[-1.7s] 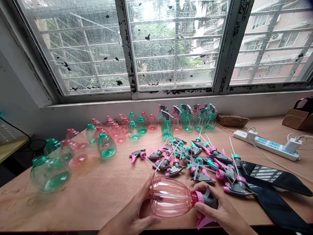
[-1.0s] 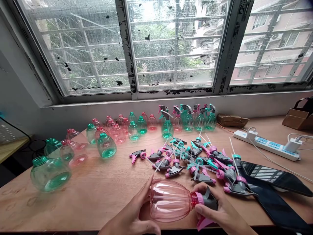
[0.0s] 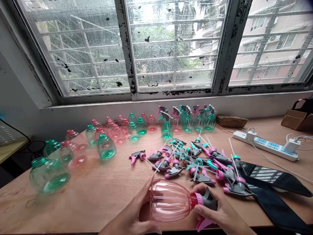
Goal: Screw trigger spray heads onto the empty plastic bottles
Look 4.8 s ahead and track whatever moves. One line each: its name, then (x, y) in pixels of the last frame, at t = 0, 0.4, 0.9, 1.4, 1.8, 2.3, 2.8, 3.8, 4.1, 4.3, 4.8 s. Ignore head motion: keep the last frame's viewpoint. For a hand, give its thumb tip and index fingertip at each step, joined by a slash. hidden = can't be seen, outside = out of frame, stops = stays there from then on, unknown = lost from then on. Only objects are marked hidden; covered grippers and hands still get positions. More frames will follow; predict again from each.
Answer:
left hand: (159, 231)/(154, 176) (157, 221)/(153, 175) (158, 225)/(155, 179) (156, 216)/(152, 176) (158, 225)/(158, 179) (162, 227)/(160, 183) (159, 224)/(156, 182) (156, 219)/(154, 178) (157, 222)/(153, 177) (155, 217)/(153, 178) (158, 223)/(155, 178)
right hand: (196, 207)/(194, 199) (195, 207)/(194, 199) (195, 205)/(193, 197) (196, 204)/(193, 196) (197, 204)/(195, 195) (198, 207)/(196, 199) (197, 200)/(193, 194) stops

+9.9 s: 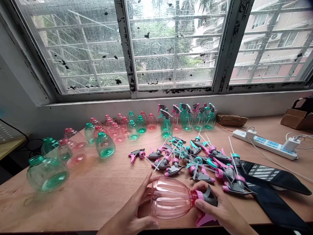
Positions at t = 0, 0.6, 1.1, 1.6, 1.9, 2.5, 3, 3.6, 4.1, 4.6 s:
left hand: (159, 226)/(151, 173) (158, 222)/(153, 174) (158, 220)/(153, 174) (157, 215)/(153, 175) (158, 223)/(152, 173) (158, 223)/(150, 171) (157, 217)/(152, 173) (159, 222)/(153, 173) (158, 223)/(153, 174) (156, 218)/(154, 176)

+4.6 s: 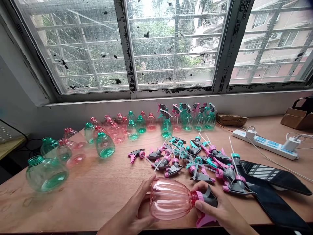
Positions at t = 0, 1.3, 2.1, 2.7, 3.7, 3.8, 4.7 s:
left hand: (156, 218)/(154, 176) (157, 224)/(152, 174) (160, 223)/(156, 175) (160, 227)/(156, 176) (157, 227)/(153, 177) (157, 222)/(152, 175) (155, 216)/(154, 176)

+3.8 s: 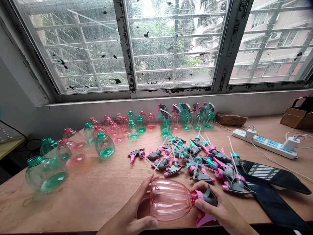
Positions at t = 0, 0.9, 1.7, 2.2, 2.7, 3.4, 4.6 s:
left hand: (157, 222)/(152, 175) (156, 216)/(154, 175) (158, 232)/(154, 176) (155, 220)/(153, 176) (160, 227)/(155, 175) (160, 225)/(156, 176) (158, 227)/(157, 179)

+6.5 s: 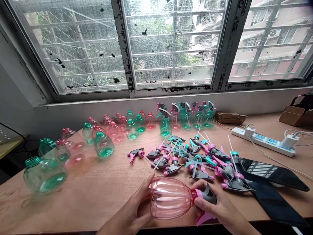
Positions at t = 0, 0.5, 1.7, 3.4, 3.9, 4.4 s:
translucent pink plastic bottle: (171, 198) (171, 198) (170, 197) outside (173, 213) (167, 192)
left hand: (156, 213)/(153, 173) (155, 217)/(153, 176) (156, 218)/(152, 174) outside/(278, 192) (226, 208)/(230, 189) (137, 181)/(155, 178)
right hand: (194, 199)/(193, 195) (194, 199)/(193, 195) (194, 199)/(193, 195) (208, 222)/(203, 194) unknown

